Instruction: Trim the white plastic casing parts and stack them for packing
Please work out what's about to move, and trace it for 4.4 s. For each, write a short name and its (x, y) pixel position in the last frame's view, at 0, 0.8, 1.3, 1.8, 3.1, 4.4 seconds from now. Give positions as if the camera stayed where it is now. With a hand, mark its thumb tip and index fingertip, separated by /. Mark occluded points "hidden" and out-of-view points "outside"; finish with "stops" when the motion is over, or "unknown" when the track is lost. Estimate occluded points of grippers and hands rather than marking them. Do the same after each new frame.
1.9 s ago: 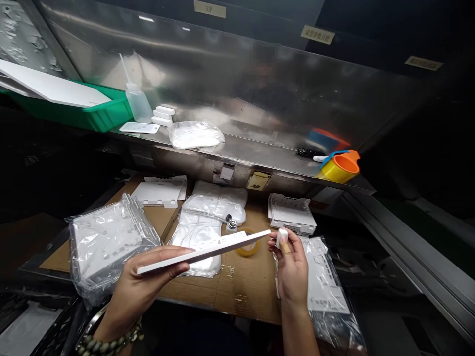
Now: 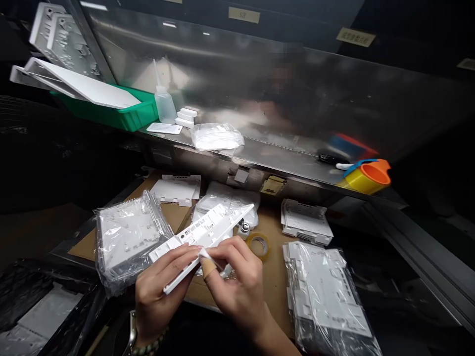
white plastic casing panel: (204, 237) (208, 246) (207, 248) (207, 245) (205, 254) (206, 243)
small white sponge block: (203, 253) (251, 226) (257, 223) (233, 239) (304, 229) (201, 256)
left hand: (194, 265)/(204, 253) (194, 270)/(206, 264) (195, 270)/(207, 264) (196, 267)/(208, 261) (185, 266)/(190, 268) (198, 261)/(205, 255)
right hand: (211, 258)/(206, 259) (252, 229)/(247, 231) (255, 227)/(250, 228) (242, 236)/(236, 237) (302, 231)/(306, 224) (208, 261)/(200, 263)

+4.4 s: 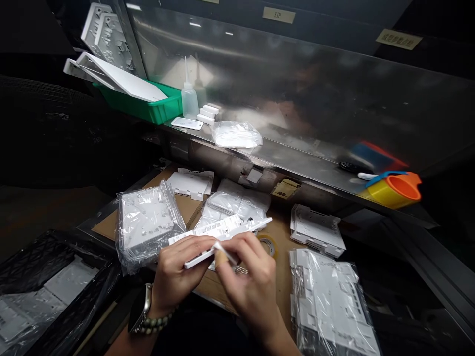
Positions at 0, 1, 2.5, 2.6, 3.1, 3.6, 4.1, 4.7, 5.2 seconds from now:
white plastic casing panel: (221, 235) (232, 231) (219, 231) (222, 231) (197, 231) (189, 242) (199, 261) (221, 267) (217, 268)
small white sponge block: (218, 247) (269, 239) (205, 277) (218, 272) (268, 250) (276, 244) (274, 224) (240, 236) (265, 236)
left hand: (212, 252)/(221, 246) (166, 217)/(176, 201) (208, 217)/(202, 199) (209, 217)/(206, 201) (159, 207)/(176, 209) (157, 224)/(162, 211) (167, 237)/(172, 231) (228, 259)/(225, 232) (212, 256)/(198, 231)
right hand: (224, 252)/(217, 253) (269, 244)/(267, 238) (210, 285)/(202, 274) (205, 286)/(197, 274) (279, 258)/(275, 247) (283, 248)/(278, 240) (282, 229)/(278, 221) (246, 243)/(241, 234) (264, 236)/(263, 234)

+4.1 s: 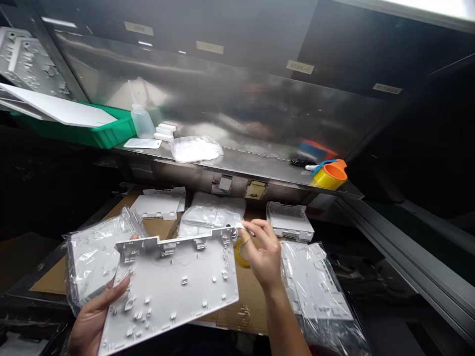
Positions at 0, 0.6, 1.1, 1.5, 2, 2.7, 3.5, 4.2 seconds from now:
white plastic casing panel: (174, 285) (194, 284) (194, 286) (203, 264) (238, 260) (285, 278) (253, 276) (184, 332)
small white sponge block: (240, 226) (208, 247) (242, 239) hidden hidden hidden hidden (245, 250)
clear plastic bag: hidden hidden hidden hidden (181, 255) (198, 259) (193, 258) (192, 261)
left hand: (130, 271)/(140, 262) (199, 273)/(196, 247) (185, 276)/(171, 253) (168, 262)/(176, 257) (195, 267)/(198, 281) (196, 271)/(196, 267) (203, 254)/(202, 251) (218, 272)/(216, 273)
right hand: (246, 229)/(242, 223) (215, 252)/(208, 245) (241, 239)/(240, 238) (250, 247)/(245, 249) (269, 254)/(270, 251) (300, 289)/(307, 289) (283, 286)/(274, 276) (224, 289)/(217, 286)

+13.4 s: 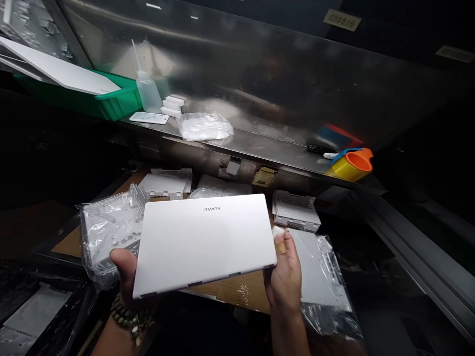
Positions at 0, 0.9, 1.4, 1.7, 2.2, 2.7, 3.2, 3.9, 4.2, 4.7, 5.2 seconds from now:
white plastic casing panel: (204, 242) (221, 246) (227, 246) (212, 243) (167, 238) (180, 230) (193, 229) (177, 233) (175, 247) (187, 254) (195, 259)
small white sponge block: (278, 232) (288, 237) (288, 247) (268, 246) (238, 218) (194, 243) (221, 238) (254, 233) (261, 216) (252, 208) (215, 226)
right hand: (278, 235)/(274, 229) (292, 235)/(284, 235) (293, 240)/(282, 246) (270, 240)/(263, 239) (239, 208)/(240, 214) (196, 245)/(191, 239) (168, 286)/(159, 276) (256, 237)/(252, 230) (263, 221)/(260, 214) (260, 214)/(257, 209) (223, 232)/(217, 223)

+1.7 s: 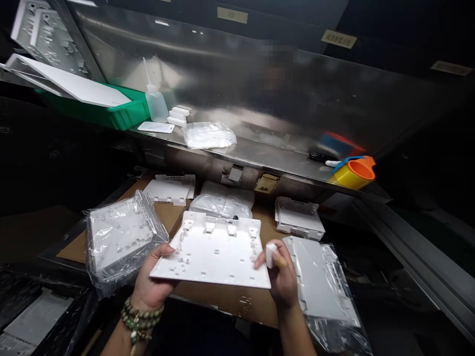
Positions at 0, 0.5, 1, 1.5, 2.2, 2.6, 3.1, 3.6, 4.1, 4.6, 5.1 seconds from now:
white plastic casing panel: (215, 251) (170, 246) (183, 238) (196, 236) (181, 241) (178, 255) (190, 262) (198, 268) (204, 268) (204, 258) hidden
small white sponge block: (271, 255) (240, 225) (198, 251) (224, 247) (257, 242) (264, 225) (255, 216) (218, 234) (255, 236) hidden hidden
left hand: (179, 252)/(190, 228) (145, 255)/(144, 228) (160, 224)/(165, 213) (174, 223)/(175, 209) (132, 225)/(158, 208) (135, 236)/(161, 221) (153, 249)/(159, 239) (200, 255)/(201, 231) (166, 247)/(180, 231) (147, 237)/(184, 228) (196, 244)/(199, 245)
right hand: (274, 249)/(266, 248) (241, 215)/(243, 221) (200, 253)/(195, 247) (172, 295)/(164, 285) (259, 246)/(255, 238) (266, 229)/(263, 223) (263, 222)/(260, 217) (226, 240)/(220, 231) (253, 232)/(255, 233) (250, 241)/(248, 243) unknown

